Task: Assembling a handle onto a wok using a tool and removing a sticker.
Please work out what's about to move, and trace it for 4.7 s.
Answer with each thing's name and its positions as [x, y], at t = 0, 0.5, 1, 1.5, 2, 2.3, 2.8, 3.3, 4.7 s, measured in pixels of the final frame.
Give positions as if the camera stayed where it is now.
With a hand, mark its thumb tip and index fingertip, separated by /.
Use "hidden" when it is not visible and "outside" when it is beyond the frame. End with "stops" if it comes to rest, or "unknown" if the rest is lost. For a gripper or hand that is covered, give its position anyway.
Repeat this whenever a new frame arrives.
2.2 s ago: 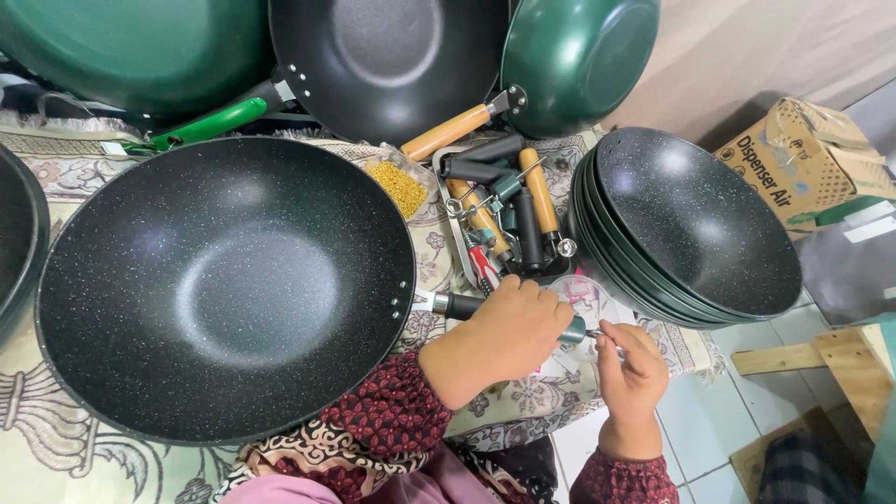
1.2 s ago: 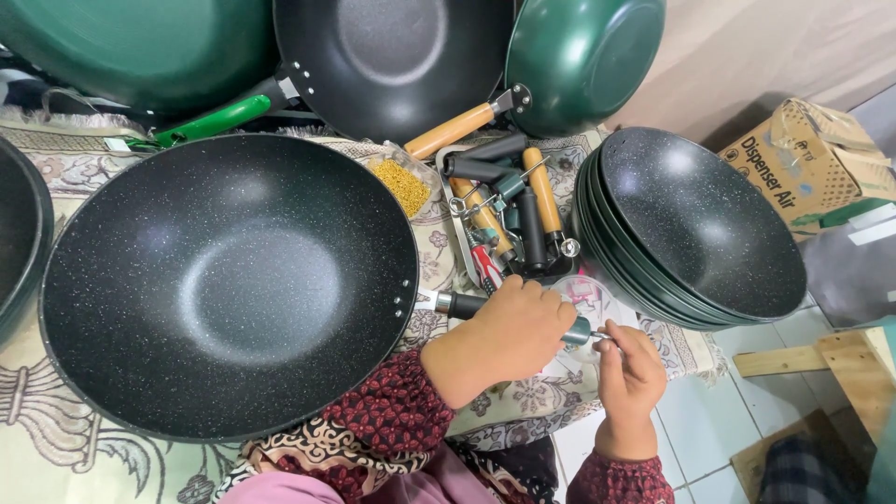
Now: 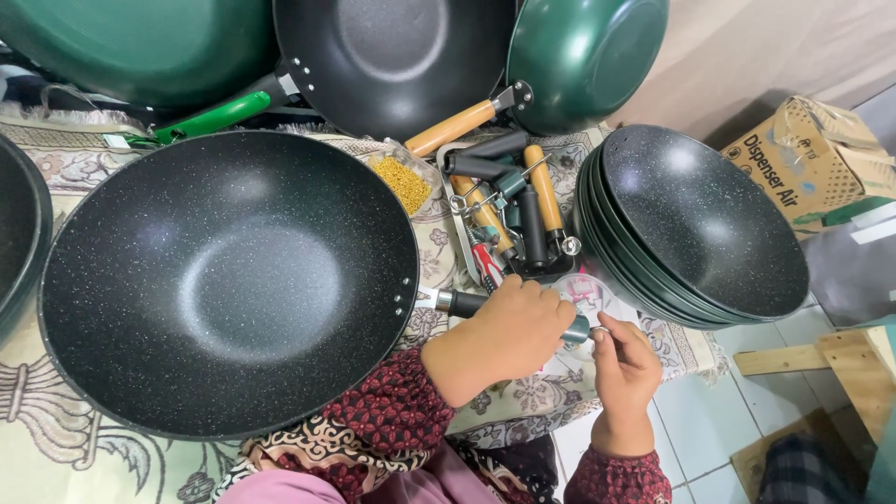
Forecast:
right hand: [595, 336]/[600, 319] [591, 336]/[606, 323] [592, 340]/[603, 320] [590, 340]/[596, 327] [592, 339]/[597, 324] [596, 338]/[597, 325] [593, 338]/[596, 324] [595, 345]/[600, 333] [608, 351]/[607, 336]

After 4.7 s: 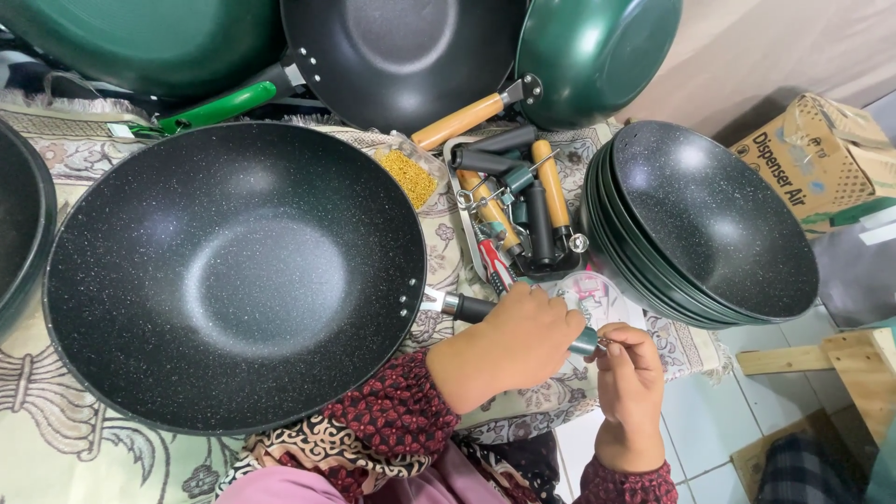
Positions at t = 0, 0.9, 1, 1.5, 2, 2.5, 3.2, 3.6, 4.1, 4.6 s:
right hand: [613, 351]/[612, 336] [600, 354]/[605, 342] [593, 359]/[609, 337] [593, 351]/[606, 334] [590, 348]/[603, 331] [598, 355]/[609, 322] [590, 357]/[602, 335] [593, 353]/[598, 345] [612, 360]/[605, 327] [599, 362]/[596, 341]

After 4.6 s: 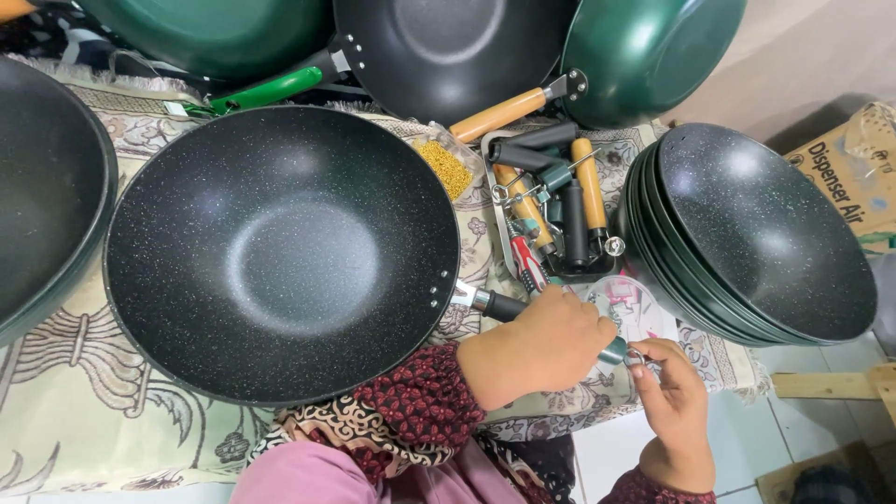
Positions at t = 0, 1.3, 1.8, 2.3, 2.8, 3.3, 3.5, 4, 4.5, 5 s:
left hand: [589, 342]/[590, 333] [592, 343]/[592, 332] [591, 343]/[592, 332] [594, 345]/[592, 331] [591, 343]/[591, 331] [591, 351]/[588, 326] [587, 352]/[582, 322] [609, 333]/[624, 327] [616, 330]/[616, 326] [624, 331]/[613, 328]
right hand: [634, 372]/[633, 351] [625, 367]/[629, 354] [642, 359]/[652, 353] [625, 366]/[635, 348] [626, 359]/[633, 348] [628, 346]/[629, 336] [598, 364]/[621, 334] [602, 356]/[621, 328] [614, 357]/[630, 348] [627, 351]/[636, 333]

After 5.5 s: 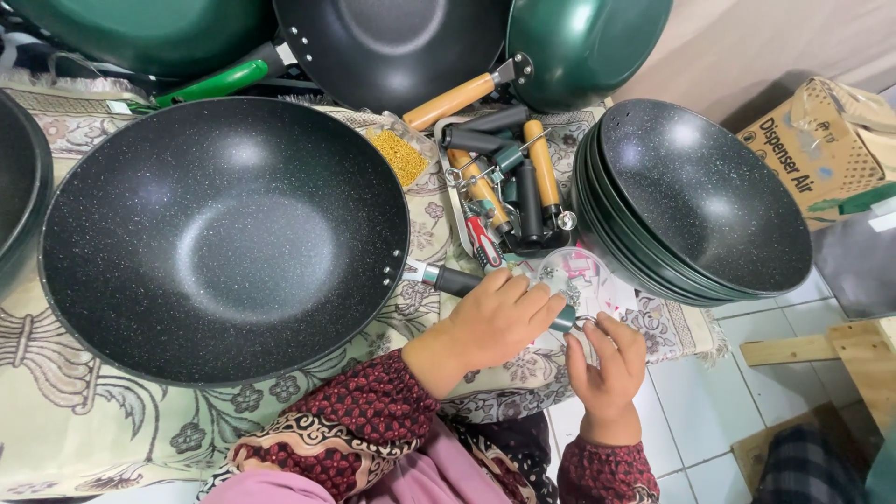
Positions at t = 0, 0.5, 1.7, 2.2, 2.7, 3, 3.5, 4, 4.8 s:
left hand: [564, 299]/[553, 297] [558, 303]/[552, 295] [557, 308]/[558, 291] [555, 314]/[558, 289] [556, 313]/[558, 289] [556, 313]/[557, 290] [557, 317]/[559, 288] stops
right hand: [566, 331]/[583, 321] [579, 323]/[582, 318] [570, 331]/[593, 317] [581, 325]/[589, 317] [586, 315]/[588, 304] [571, 330]/[587, 320] [583, 326]/[573, 329] [580, 327]/[584, 324] [593, 314]/[598, 302]

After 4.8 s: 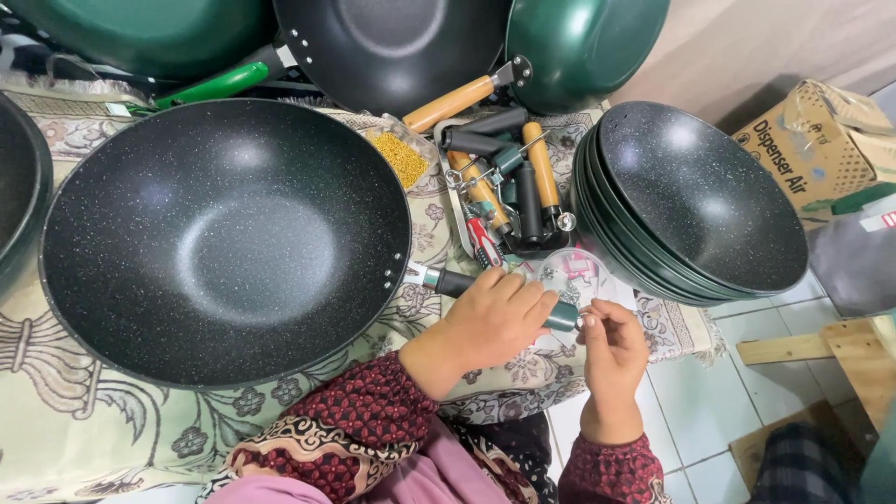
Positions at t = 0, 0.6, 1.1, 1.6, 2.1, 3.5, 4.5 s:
metal ring-headed handle screw: [585, 321] [583, 321] [585, 320] [586, 323] [586, 323] [588, 323] [585, 301]
left hand: [558, 321]/[553, 289] [559, 322]/[550, 288] [557, 323]/[551, 290] [555, 322]/[550, 290] [557, 322]/[550, 290] [550, 315]/[555, 294] [550, 301]/[550, 275]
right hand: [590, 314]/[595, 301] [576, 326]/[580, 322] [591, 313]/[592, 304] [580, 329]/[589, 325] [584, 328]/[595, 316] [572, 332]/[589, 321] [583, 294]/[591, 283]

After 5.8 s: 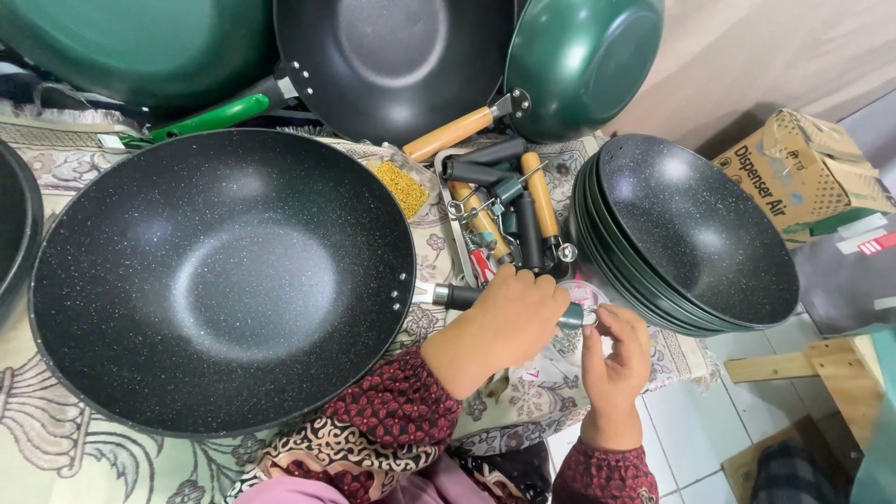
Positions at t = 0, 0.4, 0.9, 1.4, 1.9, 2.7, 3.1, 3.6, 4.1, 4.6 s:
right hand: [584, 320]/[600, 306] [582, 321]/[590, 312] [585, 318]/[601, 304] [590, 308]/[596, 301] [588, 313]/[593, 306] [581, 328]/[589, 323] [587, 322]/[596, 309] [580, 336]/[590, 329] [586, 333]/[583, 331] [590, 335]/[603, 324]

